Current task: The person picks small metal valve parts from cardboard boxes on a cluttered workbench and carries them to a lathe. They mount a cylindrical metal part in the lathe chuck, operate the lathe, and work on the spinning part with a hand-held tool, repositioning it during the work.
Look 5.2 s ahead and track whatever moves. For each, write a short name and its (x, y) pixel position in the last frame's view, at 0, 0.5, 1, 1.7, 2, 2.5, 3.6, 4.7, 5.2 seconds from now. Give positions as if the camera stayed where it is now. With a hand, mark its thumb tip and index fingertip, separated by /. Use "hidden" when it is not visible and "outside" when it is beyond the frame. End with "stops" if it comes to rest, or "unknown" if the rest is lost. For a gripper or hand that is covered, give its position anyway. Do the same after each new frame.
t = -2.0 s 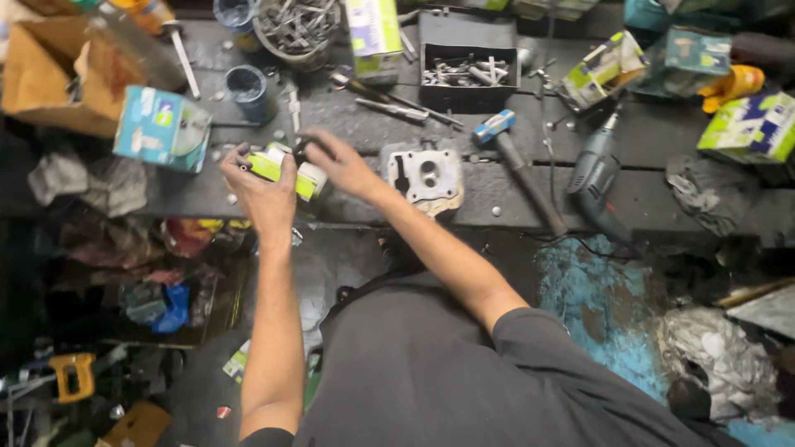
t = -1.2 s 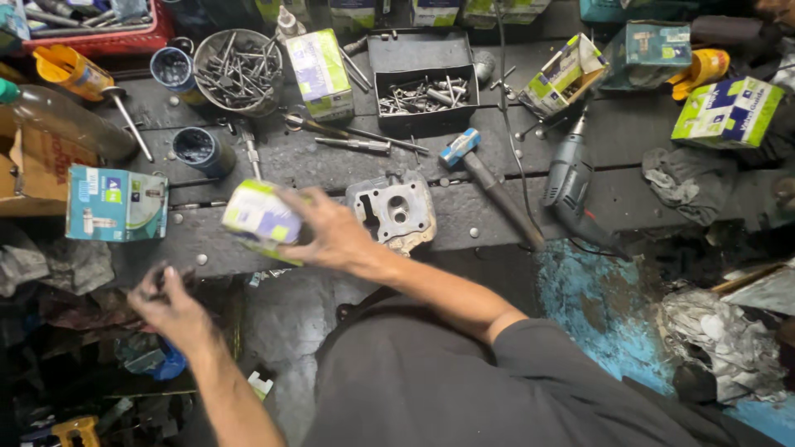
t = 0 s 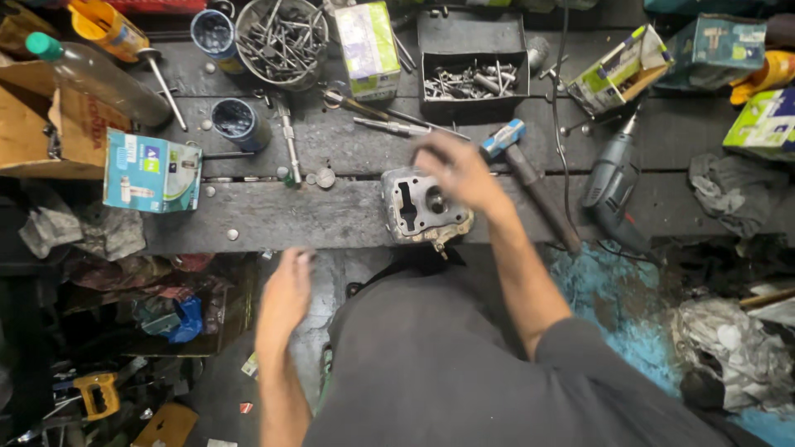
aluminium cylinder head: (425, 207) (425, 207) (425, 207) (425, 207) (425, 207) (432, 200) (400, 194) (408, 207) (419, 198)
small cylindrical metal valve guide: (316, 264) (421, 228) (421, 237) (460, 190) (444, 208) (493, 196) (511, 197) (411, 185) (417, 175)
left hand: (305, 259)/(307, 252) (415, 237)/(409, 221) (378, 250)/(371, 243) (412, 235)/(409, 221) (434, 227)/(429, 200) (447, 256)/(438, 180) (384, 235)/(368, 213) (413, 261)/(380, 196) (423, 245)/(377, 194)
right hand: (419, 156)/(416, 142) (428, 237)/(426, 223) (429, 237)/(429, 230) (473, 184)/(467, 176) (462, 201)/(450, 199) (503, 192)/(497, 190) (510, 198)/(513, 184) (423, 183)/(414, 175) (429, 177)/(416, 171)

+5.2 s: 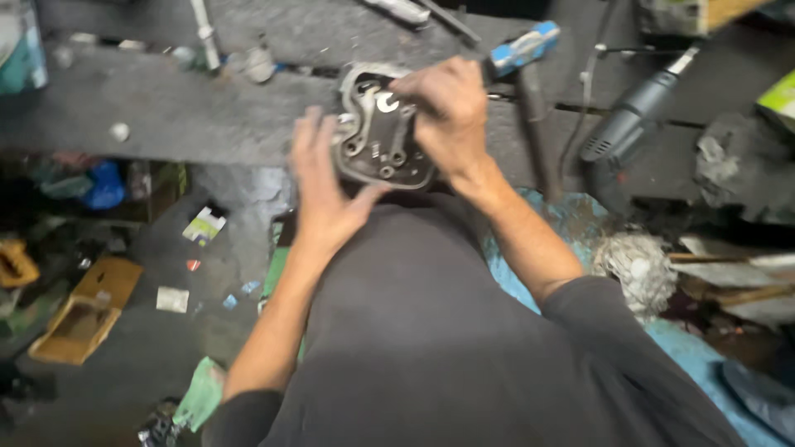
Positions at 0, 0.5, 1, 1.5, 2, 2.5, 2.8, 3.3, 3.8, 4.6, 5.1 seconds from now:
small cylindrical metal valve guide: (394, 96) (339, 152) (347, 152) (125, 329) outside outside outside outside outside (122, 442) (141, 302)
dark steel mandrel with thin tip: hidden (682, 70) (663, 104) (134, 322) outside outside outside outside outside (209, 396) (143, 317)
left hand: (387, 187)/(333, 116) (332, 138)/(352, 160) (361, 159)/(358, 140) (134, 324)/(126, 315) outside outside outside outside outside outside/(135, 436) (127, 300)/(152, 295)
right hand: (410, 100)/(394, 92) (663, 62)/(700, 49) (648, 110)/(642, 63) (141, 328)/(125, 320) outside outside outside outside outside (206, 401)/(205, 399) (150, 346)/(136, 342)

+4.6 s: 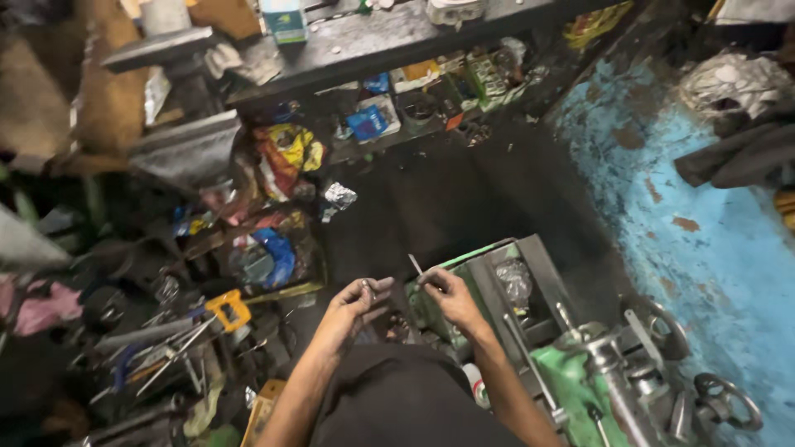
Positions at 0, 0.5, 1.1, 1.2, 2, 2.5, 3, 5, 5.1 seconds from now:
small cylindrical metal valve guide: (369, 288) (358, 148) (324, 85) (329, 86) hidden hidden hidden hidden hidden
dark steel mandrel with thin tip: (424, 276) (364, 144) (326, 79) (332, 81) (399, 50) (388, 41) (310, 44) hidden hidden
left hand: (367, 289)/(377, 289) (350, 143)/(363, 144) (318, 87)/(330, 91) (322, 85)/(332, 89) (409, 41)/(408, 46) (395, 29)/(392, 34) (310, 34)/(305, 34) outside outside
right hand: (423, 287)/(421, 282) (374, 154)/(366, 147) (335, 40)/(332, 33) (339, 32)/(336, 25) outside outside outside outside outside

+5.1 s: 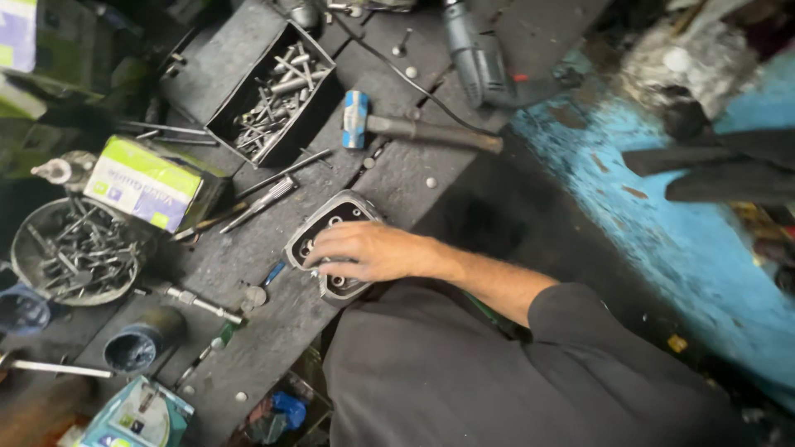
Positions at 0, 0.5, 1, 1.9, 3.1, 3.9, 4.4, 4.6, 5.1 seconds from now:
dark steel mandrel with thin tip: hidden outside outside outside (258, 429) (256, 415) (278, 422) (291, 435) outside
steel vernier caliper: hidden hidden hidden hidden hidden (285, 93) (206, 71) (215, 117) (312, 423)
hinged metal toolbox lid: (224, 60) (224, 60) (224, 60) (208, 70) (212, 63) (212, 63) (212, 63) (212, 63) hidden
left hand: (138, 393)/(113, 433) (159, 410)/(163, 434) (206, 444)/outside (243, 424)/(267, 443) (254, 402)/(269, 420) (253, 382)/(262, 404) (276, 396)/(282, 414) (287, 411)/(295, 431) outside
right hand: (324, 274)/(309, 265) (336, 190)/(322, 171) (282, 40)/(275, 20) (221, 68)/(197, 58) (279, 39)/(269, 16) (300, 113)/(298, 105) (242, 95)/(226, 86) (271, 143)/(239, 128) (290, 426)/(295, 420)

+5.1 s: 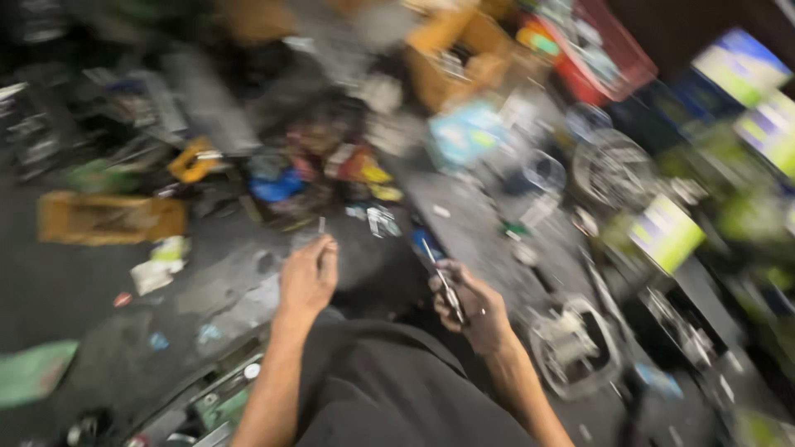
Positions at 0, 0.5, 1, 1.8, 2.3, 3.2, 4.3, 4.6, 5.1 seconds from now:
dark steel mandrel with thin tip: (320, 242) (24, 317) outside hidden hidden outside outside outside outside
steel vernier caliper: (445, 283) (72, 287) outside hidden hidden outside outside outside outside
left hand: (334, 247)/(331, 248) (46, 309)/(39, 293) outside unknown
right hand: (466, 271)/(440, 265) (66, 294)/(68, 263) outside outside outside outside outside outside outside

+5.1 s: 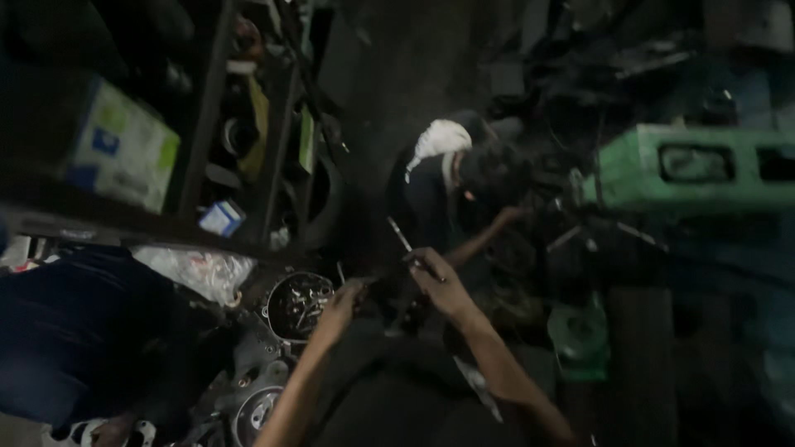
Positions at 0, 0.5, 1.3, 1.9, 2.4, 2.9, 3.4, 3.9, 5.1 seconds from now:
dark steel mandrel with thin tip: (347, 286) (350, 175) outside outside outside outside outside outside hidden
steel vernier caliper: (409, 246) (373, 98) outside outside outside outside outside stops
steel lathe chuck key: hidden hidden hidden outside outside outside outside (310, 21) outside
left hand: (359, 289)/(368, 283) (348, 227)/(350, 210) (366, 12)/(372, 3) outside outside outside outside (307, 30)/(298, 39) outside
right hand: (411, 266)/(404, 260) (386, 128)/(384, 120) outside outside outside outside outside outside outside

